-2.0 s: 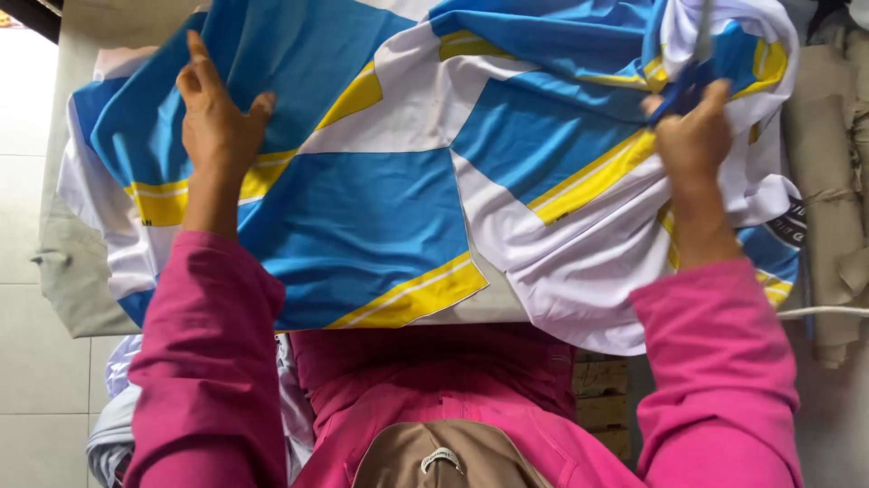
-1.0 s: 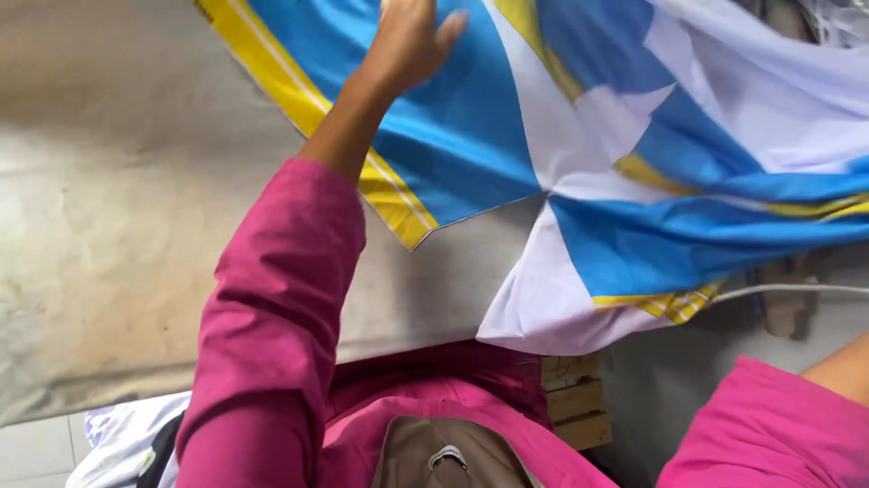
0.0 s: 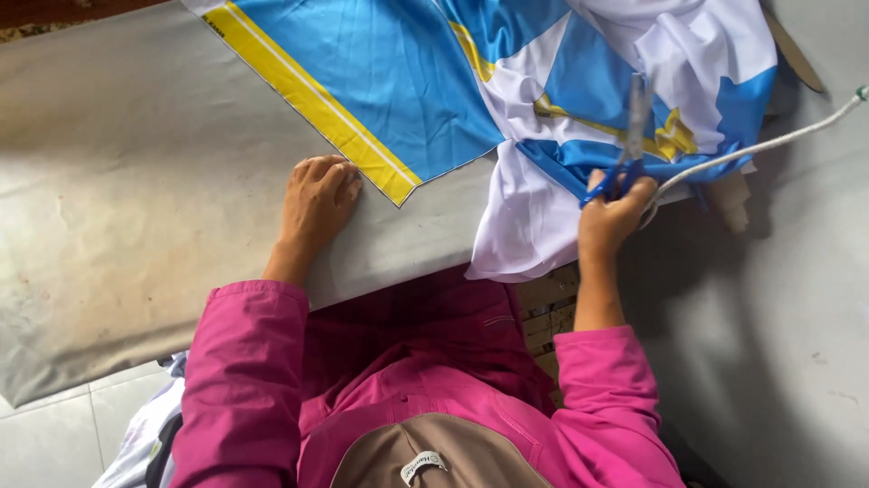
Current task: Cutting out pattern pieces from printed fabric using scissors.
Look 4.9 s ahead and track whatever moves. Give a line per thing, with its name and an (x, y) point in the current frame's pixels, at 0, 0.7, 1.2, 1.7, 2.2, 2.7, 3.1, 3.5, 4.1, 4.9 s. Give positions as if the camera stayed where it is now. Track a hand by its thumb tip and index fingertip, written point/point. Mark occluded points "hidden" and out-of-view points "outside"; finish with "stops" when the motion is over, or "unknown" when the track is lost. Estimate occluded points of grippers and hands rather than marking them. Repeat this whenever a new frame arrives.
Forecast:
blue-handled scissors: (631, 152) (611, 159) (614, 158) (614, 156) (634, 238) (671, 252) (616, 257) (535, 246) (528, 262) (571, 170)
blue, white and yellow printed fabric: (543, 102) (543, 102) (543, 102) (527, 107) (514, 121) (513, 137) (501, 134) (501, 134) (481, 167) (481, 165)
left hand: (359, 182)/(356, 171) (333, 133)/(319, 111) (358, 148)/(344, 134) (339, 142)/(337, 142) (299, 201)/(297, 195) (210, 86)/(204, 87) (304, 209)/(311, 195) (363, 244)/(356, 241) (269, 117)/(265, 116) (429, 96)/(423, 67)
right hand: (600, 174)/(629, 178) (591, 167)/(610, 182) (591, 167)/(609, 184) (587, 168)/(609, 184) (593, 243)/(600, 240) (612, 255)/(632, 254) (572, 253)/(585, 262) (501, 259)/(510, 261) (503, 289)/(512, 284) (546, 198)/(554, 196)

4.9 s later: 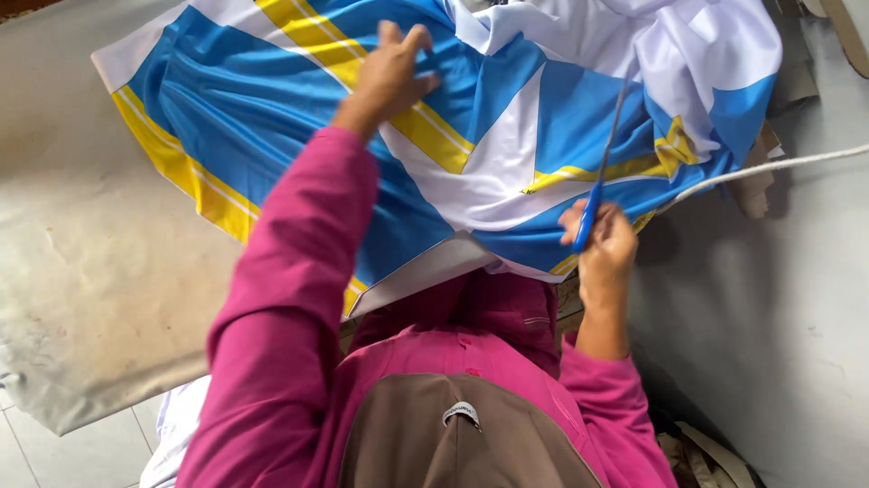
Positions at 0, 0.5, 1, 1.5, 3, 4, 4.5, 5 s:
blue-handled scissors: (599, 183) (564, 234) (511, 271) (484, 262) (499, 295) (496, 278) (489, 275) (482, 272)
left hand: (435, 81)/(427, 48) (412, 43)/(404, 36) (432, 166)/(427, 133) (440, 231)/(449, 203) (432, 245)/(412, 200) stops
right hand: (571, 214)/(579, 209) (542, 269)/(549, 262) (510, 304)/(509, 310) (502, 297)/(487, 311) (516, 322)/(511, 337) (512, 310)/(515, 319) (501, 306)/(504, 317) (491, 299)/(495, 313)

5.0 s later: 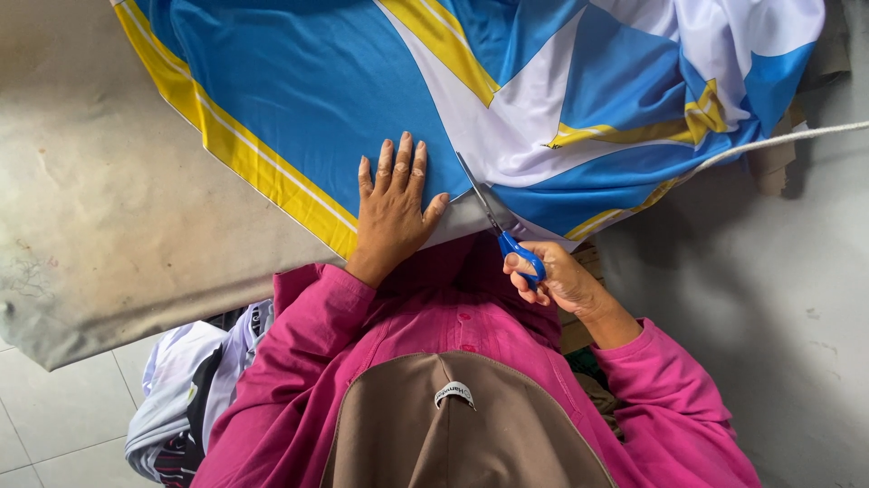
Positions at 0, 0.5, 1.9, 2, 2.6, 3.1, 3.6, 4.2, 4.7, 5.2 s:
blue-handled scissors: (497, 226) (495, 227) (483, 213) (482, 211) (471, 191) (468, 188) (461, 172) (459, 166) (456, 158) (457, 159)
right hand: (505, 254)/(507, 269) (500, 259)/(504, 273) (483, 242)/(488, 257) (485, 236)/(485, 254) (475, 215)/(478, 236) (470, 213)/(474, 232) (465, 195)/(467, 217) (461, 191)/(464, 214) (458, 179)/(460, 202) (459, 182)/(467, 204)

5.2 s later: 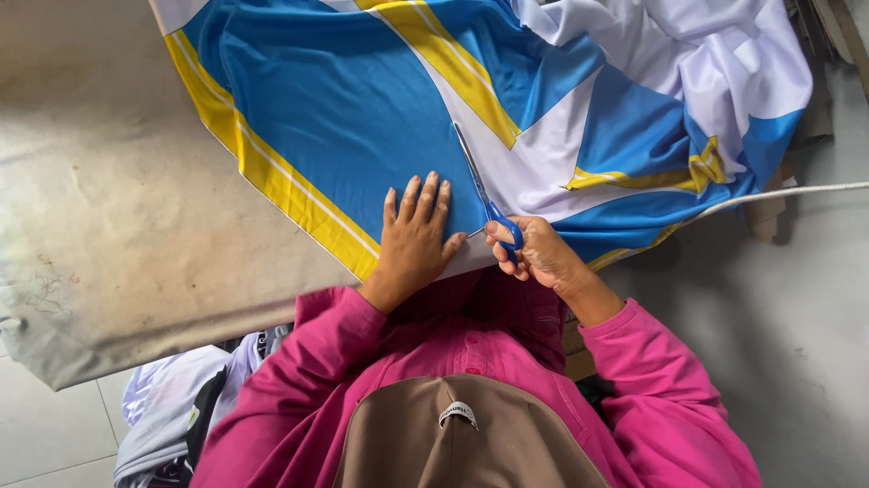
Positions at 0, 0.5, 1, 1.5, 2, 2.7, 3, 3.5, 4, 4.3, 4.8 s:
blue-handled scissors: (483, 198) (480, 178) (480, 174) (476, 155) (474, 152) (478, 151) (481, 147) (476, 138) (474, 133) (476, 133) (472, 121)
left hand: (467, 231)/(451, 185) (436, 128)/(408, 82) stops
right hand: (485, 220)/(489, 240) (484, 196)/(484, 220) (482, 200)/(486, 219) (480, 177)/(480, 200) (478, 177)/(478, 199) (480, 176)/(485, 196) (481, 173)/(489, 192) (482, 161)/(486, 183) (476, 158)/(483, 177) (479, 158)/(487, 177) (476, 144)/(484, 164)

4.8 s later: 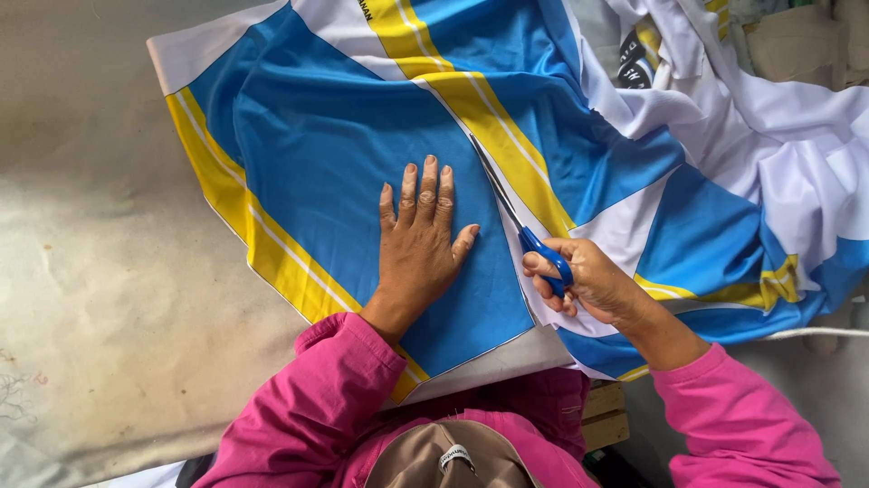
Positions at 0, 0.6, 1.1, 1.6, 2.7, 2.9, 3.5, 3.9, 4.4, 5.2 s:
blue-handled scissors: (520, 225) (563, 219) (662, 57) (836, 157) (835, 36) (801, 185) (642, 293) (665, 374) (708, 280) (684, 232)
blue, white and yellow printed fabric: (557, 220) (557, 220) (561, 201) (610, 212) (629, 183) (650, 187) (646, 202) (599, 252) (573, 238) (573, 236)
left hand: (478, 225)/(451, 171) (480, 226)/(455, 172) (505, 262)/(491, 266) (544, 355)/(543, 337) (354, 8)/outside (402, 145)/(389, 109) (351, 221)/(337, 228) (278, 344)/(264, 364) (425, 110)/(409, 121) (496, 193)/(485, 194)
right hand: (523, 256)/(529, 275) (558, 249)/(561, 255) (667, 99)/(693, 86) (800, 186)/(847, 193) (859, 17)/outside (756, 200)/(766, 205) (643, 329)/(653, 321) (666, 415)/(667, 416) (665, 295)/(670, 282) (635, 263)/(648, 249)

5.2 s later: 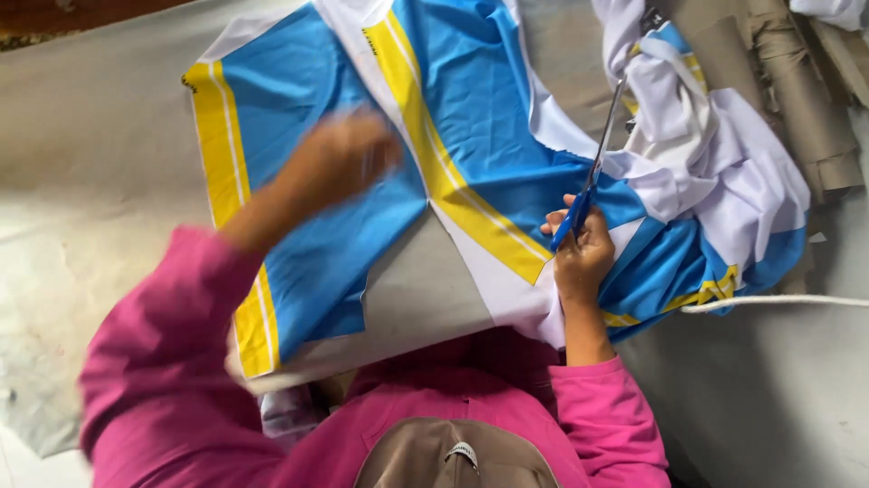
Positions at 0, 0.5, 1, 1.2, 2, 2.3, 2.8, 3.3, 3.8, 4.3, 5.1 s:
blue-handled scissors: (592, 179) (579, 183) (579, 178) (574, 177) (577, 179) stops
left hand: (397, 155)/(385, 157) (343, 310)/(340, 311) (186, 45)/(148, 34) (219, 48)/(208, 60) (176, 88)/(167, 76) (230, 238)/(203, 245) (252, 303)/(243, 315) (271, 337)/(258, 320) (401, 365)/(388, 342) (403, 351)/(392, 347) (418, 167)/(411, 145)

